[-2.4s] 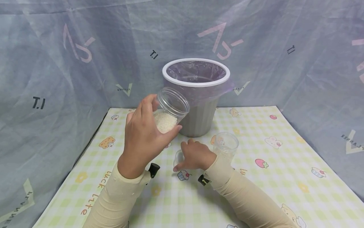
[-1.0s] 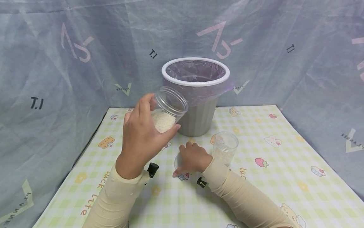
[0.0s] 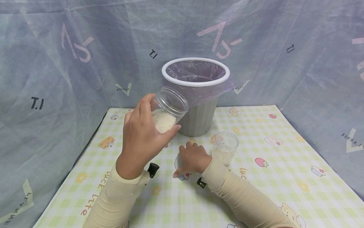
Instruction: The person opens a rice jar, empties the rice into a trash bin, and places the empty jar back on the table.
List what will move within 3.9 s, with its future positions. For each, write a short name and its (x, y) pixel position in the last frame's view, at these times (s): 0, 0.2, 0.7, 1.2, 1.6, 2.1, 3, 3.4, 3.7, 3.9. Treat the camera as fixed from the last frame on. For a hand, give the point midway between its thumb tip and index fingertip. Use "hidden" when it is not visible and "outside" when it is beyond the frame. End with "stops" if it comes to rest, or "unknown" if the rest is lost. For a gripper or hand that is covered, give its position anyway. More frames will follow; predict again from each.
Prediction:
right hand: (180, 164) (179, 165) (179, 159) (180, 148) (181, 139) (186, 126) (194, 102) (198, 89) (200, 83) (199, 81)

